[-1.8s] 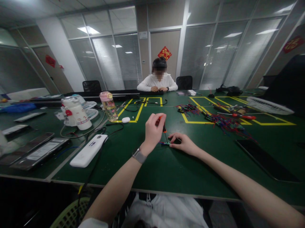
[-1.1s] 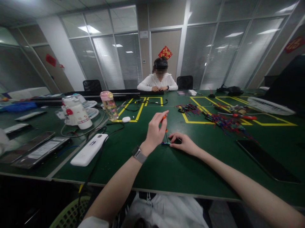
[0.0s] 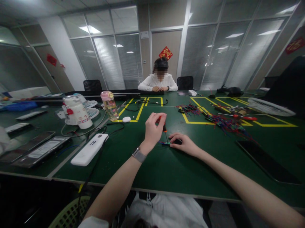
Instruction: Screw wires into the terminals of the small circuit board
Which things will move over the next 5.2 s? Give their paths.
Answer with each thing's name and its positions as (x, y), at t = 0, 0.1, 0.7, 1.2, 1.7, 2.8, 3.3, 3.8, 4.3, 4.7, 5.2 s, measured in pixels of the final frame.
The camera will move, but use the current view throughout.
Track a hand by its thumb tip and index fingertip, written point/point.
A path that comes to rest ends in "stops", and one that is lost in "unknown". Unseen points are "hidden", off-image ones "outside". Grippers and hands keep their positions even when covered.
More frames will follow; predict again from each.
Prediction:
left hand: (165, 116)/(167, 116) (163, 116)/(167, 114) (165, 118)/(168, 112) (166, 117)/(167, 115) (167, 118)/(166, 116) (167, 118)/(169, 114) (165, 117)/(169, 111) (168, 119)/(170, 115) (170, 123)/(170, 116) (168, 119)/(170, 114) (167, 117)/(170, 114)

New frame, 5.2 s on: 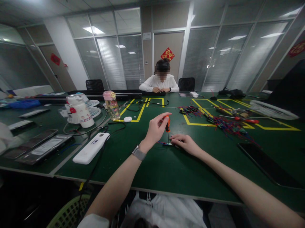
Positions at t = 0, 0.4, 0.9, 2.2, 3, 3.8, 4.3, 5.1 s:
right hand: (172, 140)/(171, 145) (173, 138)/(172, 144) (172, 139)/(175, 147) (174, 140)/(178, 149) (171, 145)/(171, 142) (171, 146)/(172, 146) stops

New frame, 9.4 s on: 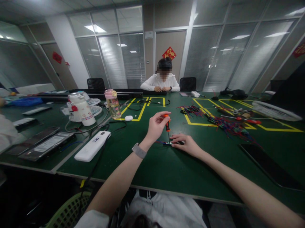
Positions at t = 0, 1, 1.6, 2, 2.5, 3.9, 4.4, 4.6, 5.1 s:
left hand: (170, 117)/(171, 114) (166, 116)/(170, 111) (170, 119)/(174, 112) (172, 120)/(175, 120) (170, 117)/(171, 115) (171, 119)/(173, 113) (172, 122)/(173, 113) (174, 122)/(175, 115) (174, 122)/(175, 116)

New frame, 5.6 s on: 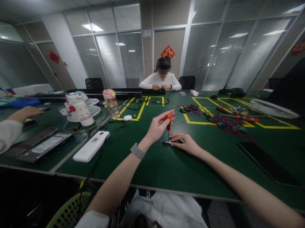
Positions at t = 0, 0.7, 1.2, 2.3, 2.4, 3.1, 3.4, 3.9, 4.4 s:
left hand: (171, 120)/(176, 111) (168, 118)/(173, 110) (172, 120)/(171, 116) (169, 118)/(173, 110) (170, 119)/(173, 111) (174, 121)/(171, 117) (168, 117)/(171, 114) (171, 119)/(172, 115) (174, 122)/(177, 114)

